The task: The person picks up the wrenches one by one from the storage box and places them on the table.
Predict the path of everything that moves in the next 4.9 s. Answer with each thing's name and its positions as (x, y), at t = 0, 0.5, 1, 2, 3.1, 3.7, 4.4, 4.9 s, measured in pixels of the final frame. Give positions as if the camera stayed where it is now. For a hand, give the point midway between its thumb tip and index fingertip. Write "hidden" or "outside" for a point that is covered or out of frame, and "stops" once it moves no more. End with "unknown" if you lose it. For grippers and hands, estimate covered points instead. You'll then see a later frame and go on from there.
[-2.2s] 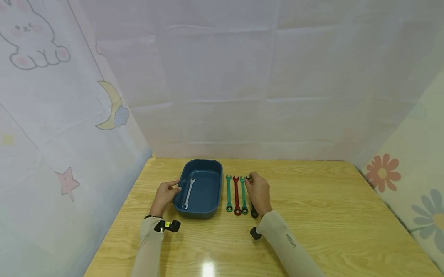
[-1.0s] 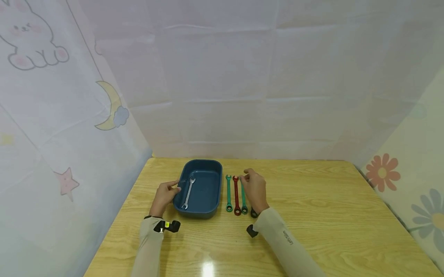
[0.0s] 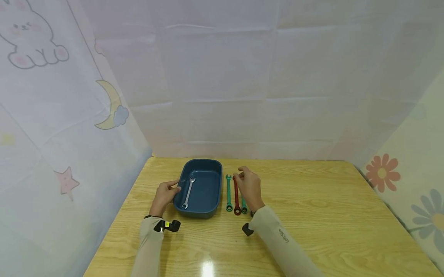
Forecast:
right hand: (240, 172) (235, 172) (230, 171) (223, 172) (213, 177) (208, 179) (200, 181) (197, 181)

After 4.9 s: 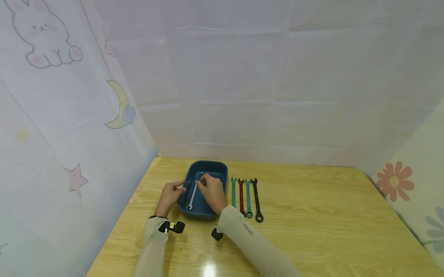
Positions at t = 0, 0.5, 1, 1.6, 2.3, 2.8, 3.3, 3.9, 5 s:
right hand: (202, 183) (198, 185) (197, 186) (196, 190) (193, 194) (192, 199) (204, 193) (206, 195) (205, 197)

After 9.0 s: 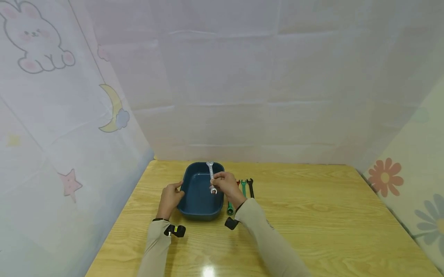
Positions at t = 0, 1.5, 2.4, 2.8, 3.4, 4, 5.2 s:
silver open-end wrench: (212, 178) (225, 173) (236, 173) (240, 174) (246, 175) (252, 178) (262, 188)
right hand: (215, 179) (229, 175) (240, 176) (244, 176) (250, 177) (256, 180) (268, 191)

